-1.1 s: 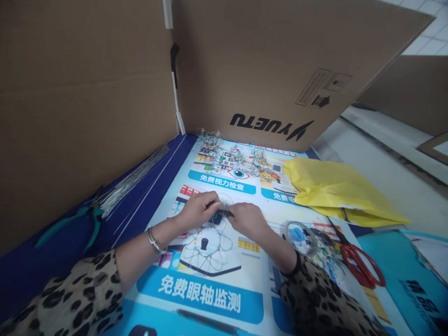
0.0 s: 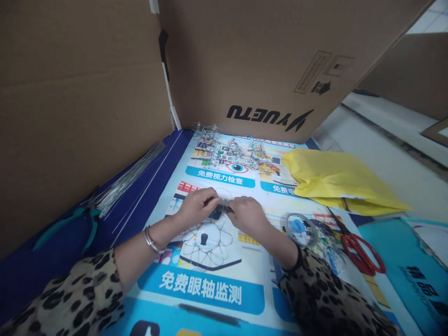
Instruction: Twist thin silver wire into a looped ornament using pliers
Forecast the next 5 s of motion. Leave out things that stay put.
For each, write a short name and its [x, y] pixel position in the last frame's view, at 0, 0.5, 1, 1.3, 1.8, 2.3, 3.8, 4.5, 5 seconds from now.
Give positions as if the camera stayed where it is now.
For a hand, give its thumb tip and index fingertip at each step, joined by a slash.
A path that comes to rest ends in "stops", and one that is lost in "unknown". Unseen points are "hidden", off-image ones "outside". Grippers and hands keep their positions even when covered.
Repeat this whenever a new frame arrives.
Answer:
needle-nose pliers: [228, 209] [238, 204] [236, 204] [239, 202] [240, 200] [238, 202] [236, 204] [236, 208] [239, 220]
left hand: [216, 199]/[215, 204] [213, 193]/[212, 198] [214, 195]/[213, 199] [217, 195]/[218, 199] [219, 195]/[218, 198] [218, 195]/[217, 199] [219, 199]/[219, 203] [217, 199]/[218, 202] [211, 209]/[214, 209]
right hand: [229, 211]/[230, 209] [232, 204]/[238, 209] [232, 205]/[238, 209] [232, 202]/[240, 209] [233, 200]/[240, 208] [232, 202]/[239, 210] [230, 205]/[237, 210] [232, 208]/[238, 212] [239, 221]/[242, 223]

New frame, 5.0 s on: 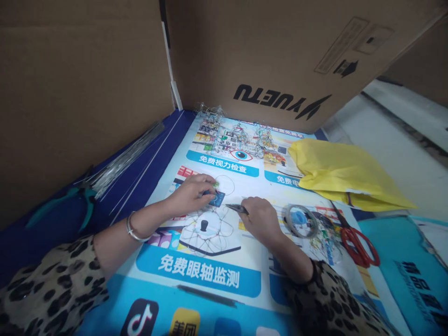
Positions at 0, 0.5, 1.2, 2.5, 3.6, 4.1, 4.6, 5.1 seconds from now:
left hand: [213, 196]/[215, 197] [212, 197]/[210, 201] [213, 197]/[214, 201] [216, 197]/[217, 202] [215, 198]/[216, 203] [212, 199]/[214, 202] [217, 203]/[220, 203] [219, 206]/[220, 208]

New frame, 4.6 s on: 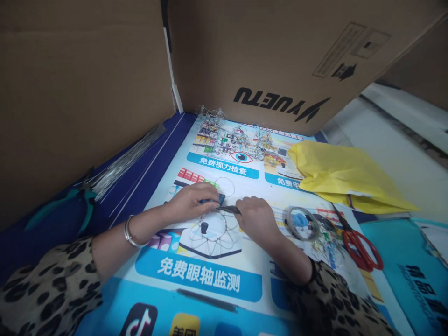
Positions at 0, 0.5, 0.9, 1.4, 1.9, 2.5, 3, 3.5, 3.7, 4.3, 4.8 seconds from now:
needle-nose pliers: [234, 209] [235, 209] [242, 212] [249, 211] [246, 210] [237, 215] [231, 214] [239, 208] [230, 216] [241, 214] [226, 218]
looped silver wire ornament: [210, 229] [210, 229] [210, 228] [210, 228] [210, 229] [211, 230] [212, 231] [212, 233] [212, 233] [214, 236] [215, 236]
left hand: [217, 205]/[220, 205] [219, 208]/[220, 210] [218, 204]/[217, 207] [219, 205]/[217, 208] [218, 206]/[218, 208] [214, 210]/[214, 211] [213, 212]/[215, 212] [208, 217]/[214, 214] [205, 220]/[212, 218] [204, 231]/[211, 230] [205, 236]/[211, 236]
right hand: [238, 211]/[240, 211] [238, 211]/[241, 212] [246, 214]/[246, 210] [241, 215]/[248, 212] [241, 215]/[248, 212] [247, 214]/[247, 217] [241, 211]/[239, 214] [248, 208]/[249, 210] [241, 210]/[240, 212] [246, 209]/[248, 214] [235, 212]/[236, 214]

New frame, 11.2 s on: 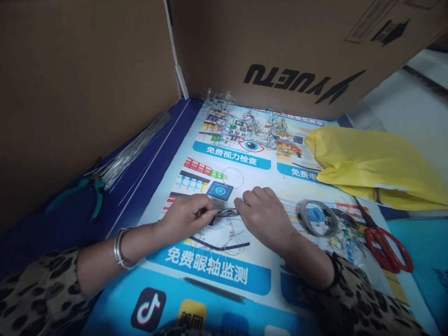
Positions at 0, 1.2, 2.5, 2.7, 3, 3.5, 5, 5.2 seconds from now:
left hand: [214, 210]/[211, 215] [214, 211]/[210, 218] [213, 207]/[208, 213] [213, 210]/[209, 213] [211, 211]/[209, 215] [208, 213]/[207, 217] [212, 224]/[214, 226] [213, 224]/[214, 226]

